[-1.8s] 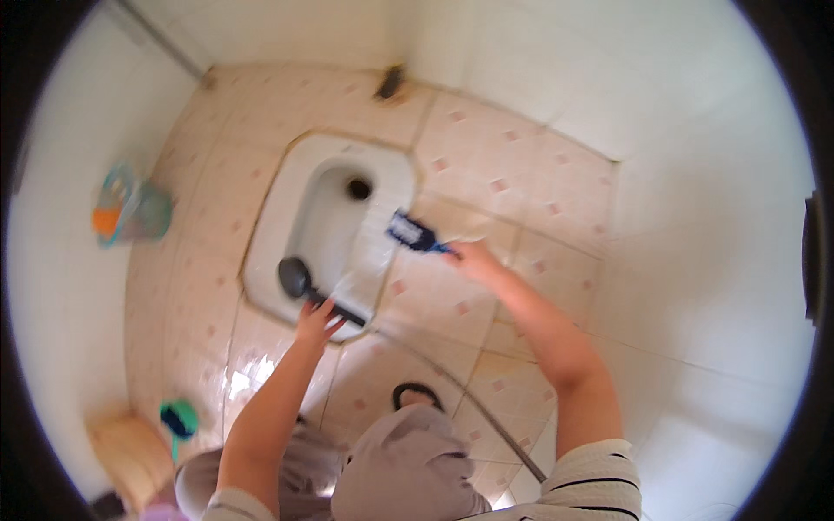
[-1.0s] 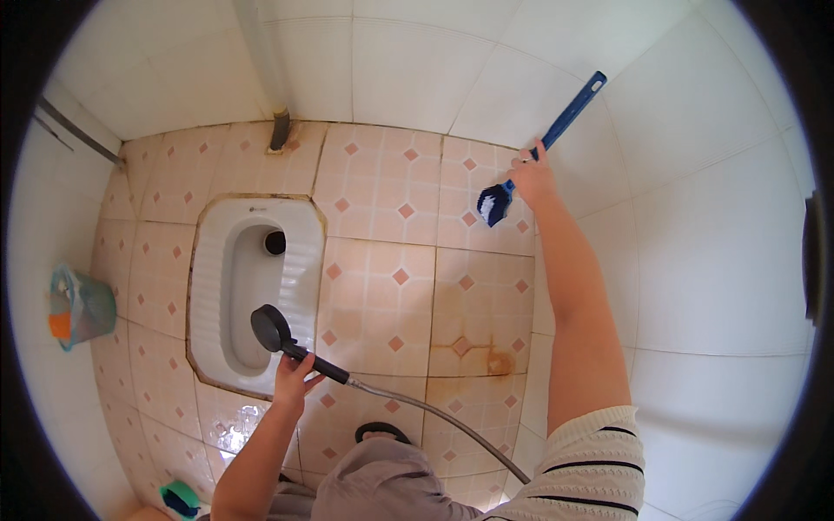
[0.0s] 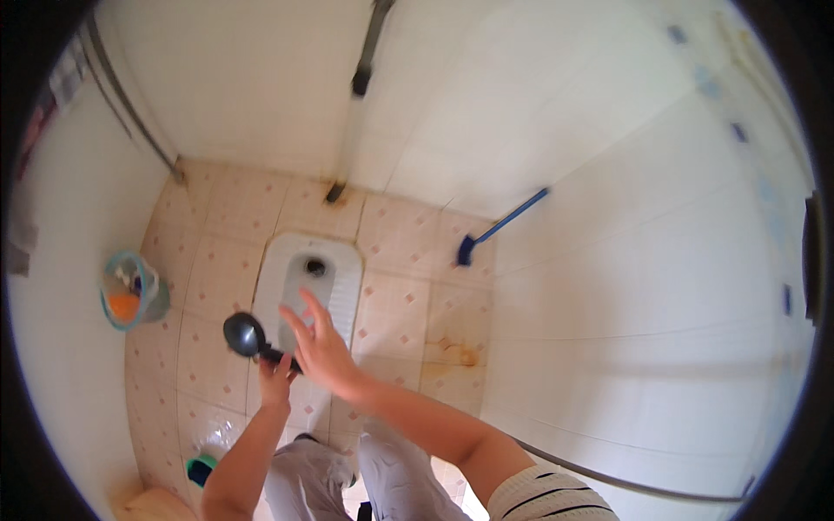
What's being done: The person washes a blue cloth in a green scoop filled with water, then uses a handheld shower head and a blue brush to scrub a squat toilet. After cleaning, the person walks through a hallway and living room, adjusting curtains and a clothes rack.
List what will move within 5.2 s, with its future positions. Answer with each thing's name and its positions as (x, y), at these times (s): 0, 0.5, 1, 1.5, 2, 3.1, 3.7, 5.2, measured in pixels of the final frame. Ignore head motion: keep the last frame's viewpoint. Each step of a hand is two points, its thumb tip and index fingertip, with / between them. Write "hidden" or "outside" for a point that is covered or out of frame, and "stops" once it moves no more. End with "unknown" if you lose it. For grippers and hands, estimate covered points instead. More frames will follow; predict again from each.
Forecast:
black handheld shower head: (259, 348) (256, 319) (512, 345) hidden hidden hidden hidden hidden
left hand: (289, 356)/(277, 348) (294, 333)/(279, 318) (562, 351)/(530, 352) unknown

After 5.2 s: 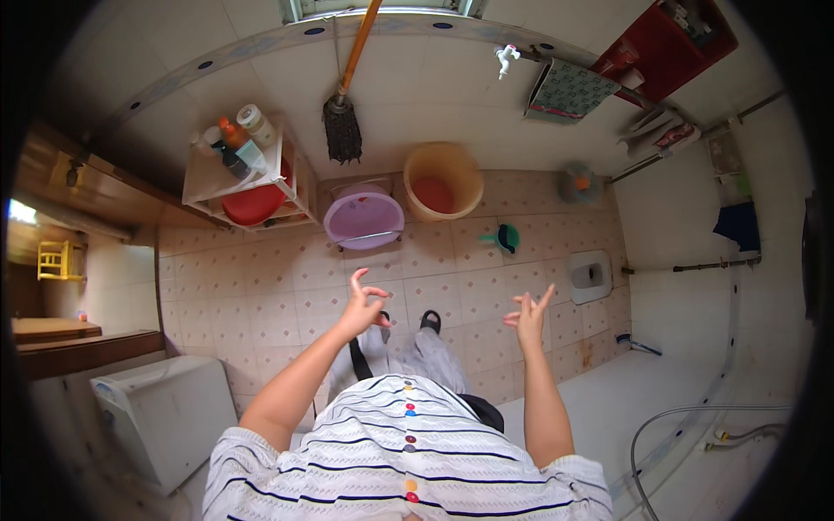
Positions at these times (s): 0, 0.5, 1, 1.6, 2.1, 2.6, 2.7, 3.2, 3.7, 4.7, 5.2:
small blue cloth: (504, 238) (504, 238) (504, 238) (500, 233) (533, 225) (457, 310) (434, 348) (346, 443) (237, 375) (81, 291) (73, 319)
left hand: (391, 306)/(378, 273) (392, 295)/(378, 266) (477, 292)/(479, 276) (480, 298)/(481, 287) (502, 255)/(494, 255) (430, 305)/(439, 304) (408, 337)/(426, 330) (343, 447)/(341, 425) (244, 377)/(221, 368) (89, 290)/(83, 283) (78, 318)/(76, 320)
right hand: (530, 302)/(557, 290) (537, 302)/(545, 285) (512, 275)/(514, 261) (509, 245)/(508, 240) (535, 240)/(534, 234) (486, 291)/(481, 283) (451, 330)/(443, 318) (328, 427)/(331, 421) (229, 352)/(226, 367) (104, 257)/(109, 272) (73, 302)/(76, 299)

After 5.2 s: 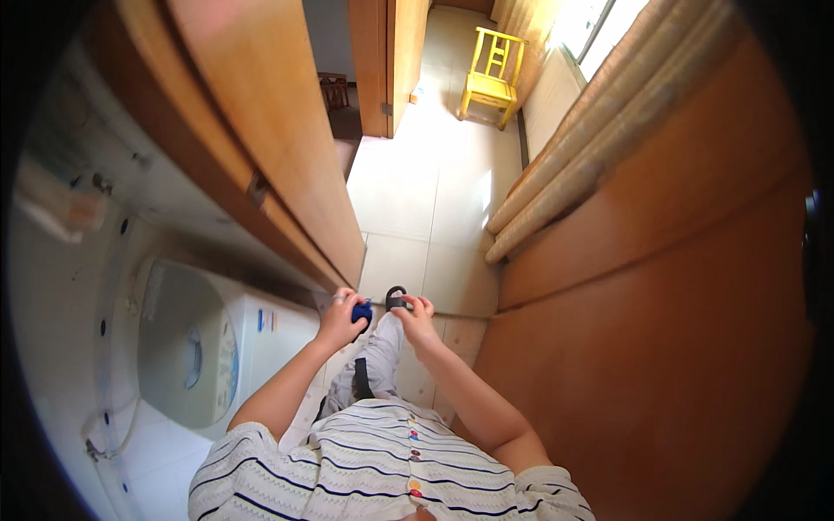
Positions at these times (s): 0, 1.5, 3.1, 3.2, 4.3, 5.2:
small blue cloth: (361, 315) (335, 47) (149, 108) (145, 111) (98, 117) (92, 110)
left hand: (364, 320)/(362, 305) (331, 62)/(321, 56) (152, 154)/(142, 160) (148, 160)/(139, 167) (98, 145)/(93, 151) (89, 128)/(88, 128)
right hand: (396, 309)/(405, 298) (346, 59)/(338, 55) (155, 109)/(153, 111) (151, 112)/(148, 115) (103, 118)/(103, 120) (96, 110)/(95, 112)

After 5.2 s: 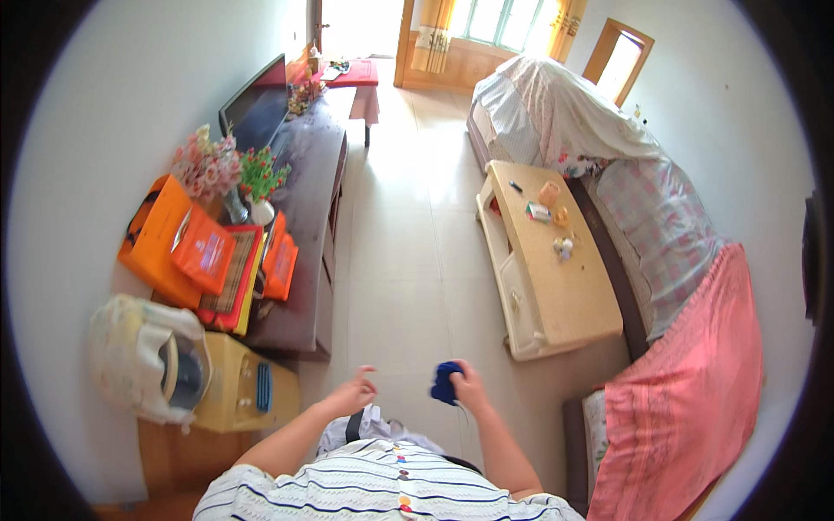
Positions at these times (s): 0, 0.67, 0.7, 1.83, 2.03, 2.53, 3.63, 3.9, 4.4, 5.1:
small blue cloth: (446, 383) (463, 184) (464, 181) (398, 58) (378, 57) (364, 55) hidden hidden hidden hidden
cream patterned curtain: hidden hidden hidden (346, 35) (346, 35) (346, 35) (346, 35) (346, 35) (346, 35) (370, 4)
left hand: (370, 397)/(372, 373) (411, 171)/(418, 155) (414, 167)/(421, 152) (402, 68)/(400, 62) (376, 66)/(373, 62) (373, 56)/(367, 50) (365, 26)/(362, 24) (369, 22)/(367, 19) (370, 14)/(370, 10) (383, 3)/(382, 1)
right hand: (454, 375)/(448, 365) (470, 194)/(469, 192) (472, 190)/(471, 188) (414, 59)/(414, 57) (405, 50)/(402, 50) (408, 44)/(408, 42) (378, 24)/(380, 25) (382, 28)/(382, 27) (382, 20)/(380, 17) (403, 23)/(405, 24)

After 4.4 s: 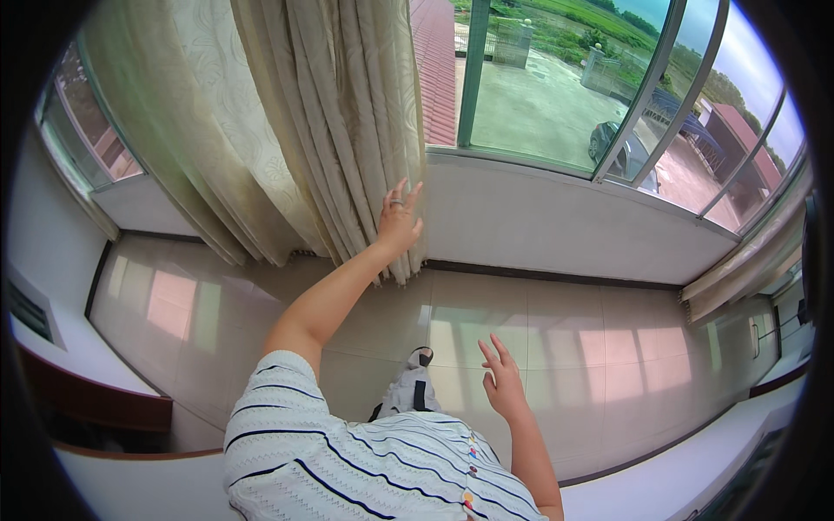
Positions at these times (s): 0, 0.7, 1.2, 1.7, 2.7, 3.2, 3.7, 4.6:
cream patterned curtain: (352, 130) (525, 77) (700, 147) (738, 177) (806, 228) stops
cream patterned curtain: (749, 260) (749, 260) (749, 260) (749, 260) (749, 260) (775, 209) (747, 176) (770, 225)
left hand: (417, 219)/(419, 185) (502, 97)/(491, 81) (706, 160)/(713, 148) (754, 232)/(760, 224) (774, 231)/(773, 217) (769, 207)/(768, 202) (744, 200)/(741, 196) (751, 325)/(757, 314)
right hand: (493, 375)/(484, 343) (598, 353)/(605, 343) (686, 333)/(687, 328) (728, 332)/(729, 328) (760, 260)/(763, 256) (750, 236)/(749, 236) (722, 238)/(718, 234) (761, 332)/(761, 325)

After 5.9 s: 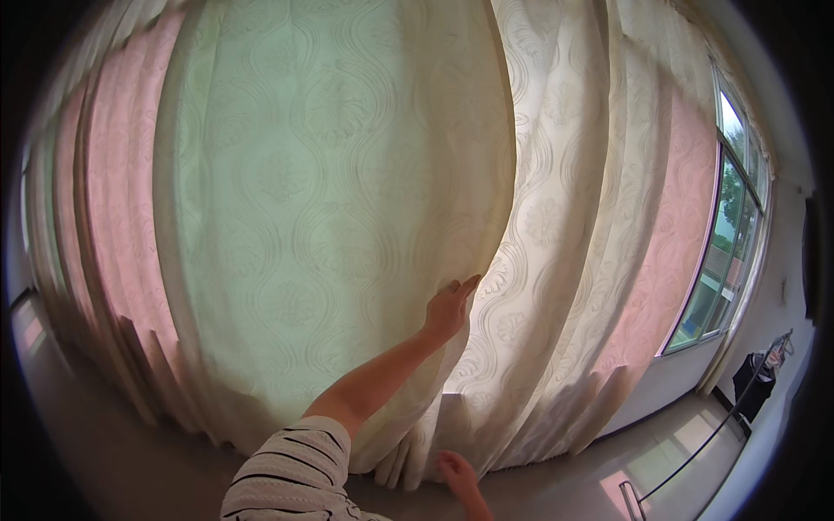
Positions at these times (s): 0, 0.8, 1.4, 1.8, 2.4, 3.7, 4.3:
cream patterned curtain: (319, 208) (263, 228) (442, 275) (542, 306) hidden hidden hidden
metal clothes rack with clothes: (751, 387) (751, 387) (751, 387) (751, 387) (751, 387) (761, 385) (767, 380)
left hand: (458, 299)/(469, 276) (339, 298)/(321, 272) (491, 322)/(516, 294) (586, 322)/(580, 296) (635, 311)/(637, 306) (743, 411)/(744, 410) (745, 415)/(747, 413)
right hand: (441, 464)/(440, 455) (370, 262)/(395, 237) (585, 239)/(589, 215) (619, 328)/(632, 298) (662, 466)/(667, 462) (722, 437)/(723, 440) (722, 447)/(723, 451)

